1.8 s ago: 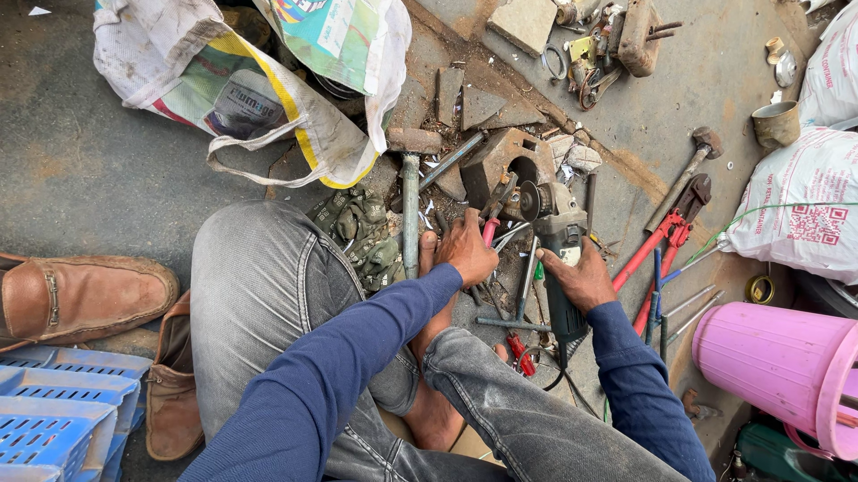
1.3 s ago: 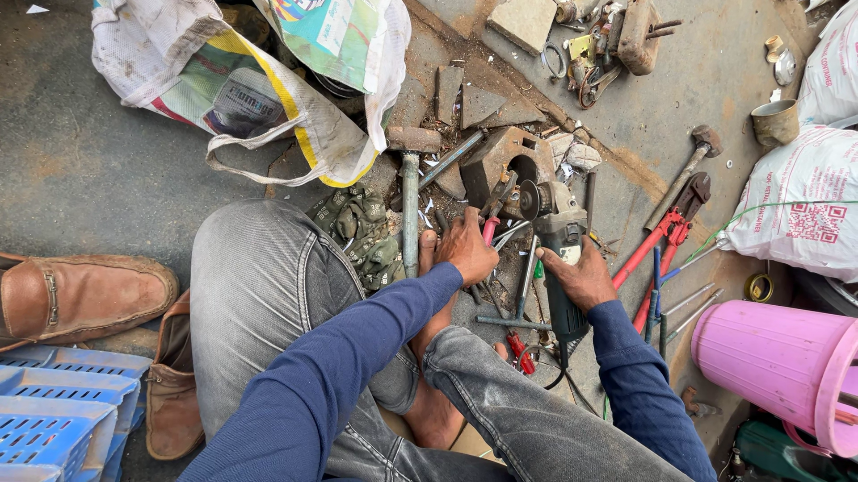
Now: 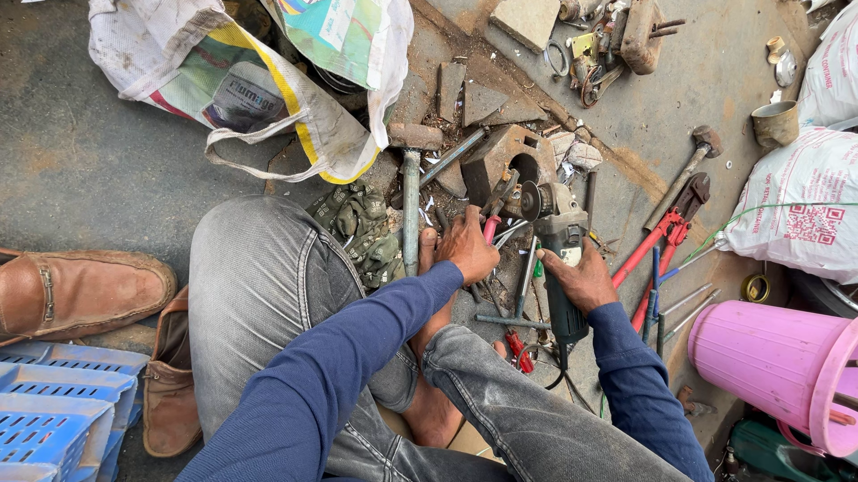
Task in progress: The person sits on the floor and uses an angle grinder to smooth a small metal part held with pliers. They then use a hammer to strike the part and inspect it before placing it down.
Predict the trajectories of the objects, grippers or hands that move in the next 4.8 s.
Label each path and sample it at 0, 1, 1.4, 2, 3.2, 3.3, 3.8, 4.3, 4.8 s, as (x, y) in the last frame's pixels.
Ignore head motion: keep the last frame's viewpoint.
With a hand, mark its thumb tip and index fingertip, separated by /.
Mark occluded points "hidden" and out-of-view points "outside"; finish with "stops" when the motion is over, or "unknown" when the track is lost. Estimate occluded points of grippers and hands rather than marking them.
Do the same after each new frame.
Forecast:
angle grinder: (563, 253) (574, 270) (570, 266) (563, 262) (560, 257) stops
right hand: (540, 254)/(572, 247) (559, 267)/(589, 252) (552, 263)/(578, 245) (543, 259)/(584, 246) (538, 257)/(586, 244) (538, 257)/(586, 245) (537, 258)/(581, 245) stops

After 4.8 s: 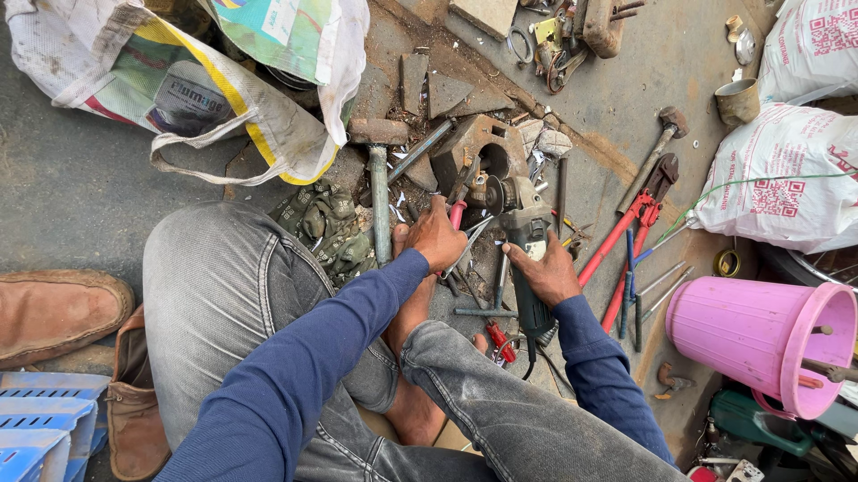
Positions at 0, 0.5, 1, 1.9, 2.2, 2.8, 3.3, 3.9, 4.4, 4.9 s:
angle grinder: (528, 245) (527, 249) (539, 273) (586, 316) (625, 367) (609, 453) (602, 454) (628, 405) (622, 408) (626, 401)
pink-handled pliers: (457, 210) (457, 212) (446, 199) (446, 207) (449, 213) (437, 221) (446, 224) (457, 228) (463, 226) (489, 204)
small brass metal part: (477, 187) (477, 188) (477, 177) (481, 188) (484, 194) (474, 202) (483, 205) (493, 208) (496, 205) (519, 186)
left hand: (459, 235)/(440, 199) (458, 235)/(439, 201) (451, 225)/(443, 199) (451, 237)/(451, 214) (456, 241)/(456, 217) (452, 238)/(450, 238) unknown
right hand: (505, 248)/(544, 236) (504, 252)/(539, 237) (540, 264)/(534, 263) (603, 322)/(593, 312) (636, 376)/(633, 368) (659, 477)/(650, 468) (663, 476)/(650, 470) (677, 410)/(659, 421) (667, 411)/(663, 422) (643, 341)/(662, 342)

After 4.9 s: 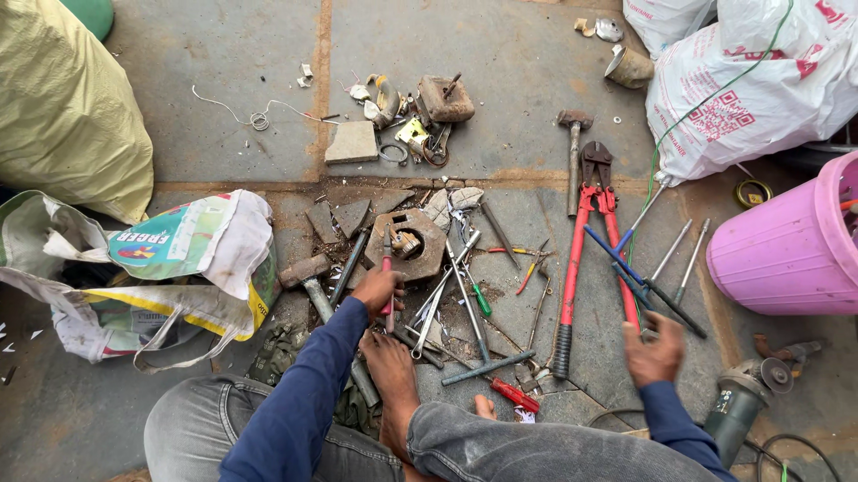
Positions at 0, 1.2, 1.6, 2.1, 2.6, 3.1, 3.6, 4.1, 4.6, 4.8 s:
pink-handled pliers: (387, 270) (331, 255) (293, 277) (310, 276) (338, 269) (335, 270) (325, 273) (323, 266) (330, 255) (324, 257)
small brass metal part: (405, 242) (356, 226) (315, 249) (333, 247) (361, 240) (358, 243) (355, 243) (352, 226) (354, 208) (352, 211)
left hand: (401, 276)/(400, 279) (338, 273)/(331, 252) (309, 284)/(312, 277) (322, 289)/(322, 280) (342, 283)/(340, 274) (337, 285)/(333, 268) (325, 290)/(322, 273) (321, 283)/(324, 265) (329, 269)/(323, 263) (320, 272)/(314, 267)
right hand: (626, 320)/(647, 311) (433, 333)/(429, 305) (374, 416)/(370, 381) (457, 336)/(455, 299) (346, 258)/(365, 219) (351, 252)/(366, 218) (351, 265)/(374, 231) (360, 239)/(366, 207) (365, 220)/(360, 183) (367, 222)/(359, 182)

